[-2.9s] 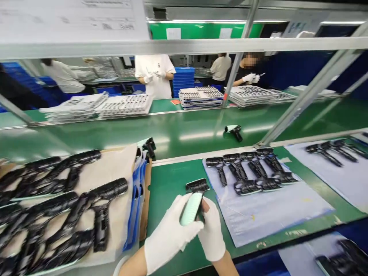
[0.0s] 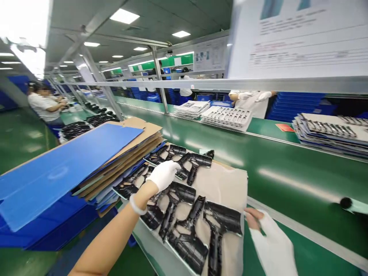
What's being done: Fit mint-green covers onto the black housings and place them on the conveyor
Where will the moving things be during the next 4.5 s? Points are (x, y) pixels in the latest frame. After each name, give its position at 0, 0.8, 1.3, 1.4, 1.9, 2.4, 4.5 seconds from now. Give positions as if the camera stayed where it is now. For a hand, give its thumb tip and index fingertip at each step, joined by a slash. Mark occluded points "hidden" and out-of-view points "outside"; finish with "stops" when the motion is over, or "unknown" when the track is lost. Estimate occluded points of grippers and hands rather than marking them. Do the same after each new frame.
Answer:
housing half with mint-green cover: (221, 226) (212, 184) (202, 200) (194, 204) (199, 202) (200, 208) (211, 229)
black housing half: (179, 195) (158, 179) (176, 185) (183, 187) (189, 216) hidden hidden
left hand: (175, 171)/(181, 172) (161, 164)/(161, 170) unknown
right hand: (233, 202)/(229, 201) (214, 187)/(212, 183) (217, 208)/(218, 193) (212, 207)/(210, 191) (208, 215)/(204, 206) (205, 230)/(200, 232) unknown

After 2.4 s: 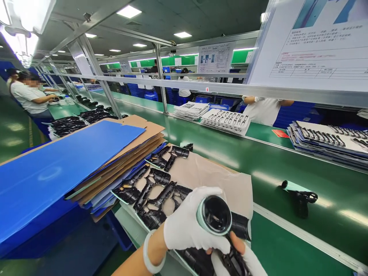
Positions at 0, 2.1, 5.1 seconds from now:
housing half with mint-green cover: (215, 216) (234, 242) (248, 171)
left hand: (233, 245)/(222, 196) (233, 249)/(217, 197) (184, 191)/(187, 179)

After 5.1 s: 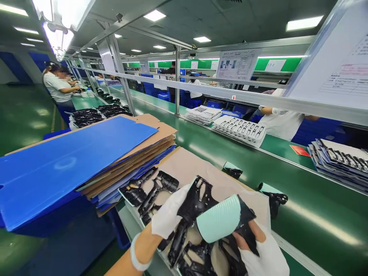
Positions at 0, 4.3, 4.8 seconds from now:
housing half with mint-green cover: (225, 220) outside (242, 234)
left hand: (197, 208)/(199, 193) outside/(233, 211) (219, 208)/(229, 213)
right hand: (238, 231)/(241, 214) (263, 239)/(261, 240) (260, 218)/(251, 206)

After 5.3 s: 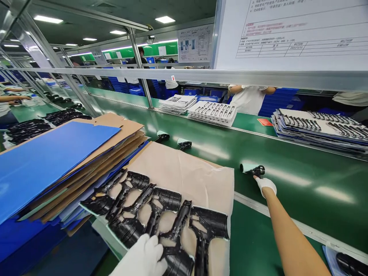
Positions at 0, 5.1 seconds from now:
housing half with mint-green cover: (253, 170) (181, 156)
left hand: (161, 266)/(162, 271) outside/(183, 198)
right hand: (255, 175)/(260, 179) (199, 226)/(198, 220)

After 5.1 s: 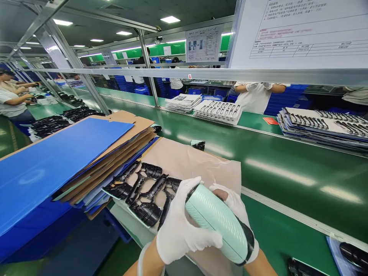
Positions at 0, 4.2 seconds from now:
mint-green and black housing: (219, 222) (199, 146)
left hand: (224, 247)/(200, 181) (183, 184)/(197, 179)
right hand: (213, 207)/(212, 202) (209, 206)/(204, 190)

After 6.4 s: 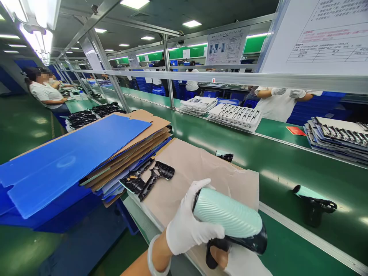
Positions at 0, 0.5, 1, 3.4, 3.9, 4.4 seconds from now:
mint-green and black housing: (229, 219) (230, 226) (235, 233) (229, 233) (249, 196) (260, 175)
left hand: (222, 235)/(208, 182) (229, 231)/(210, 185) (223, 227)/(215, 189) (207, 190)/(218, 193) (140, 177)/(140, 175) (130, 182)/(119, 180)

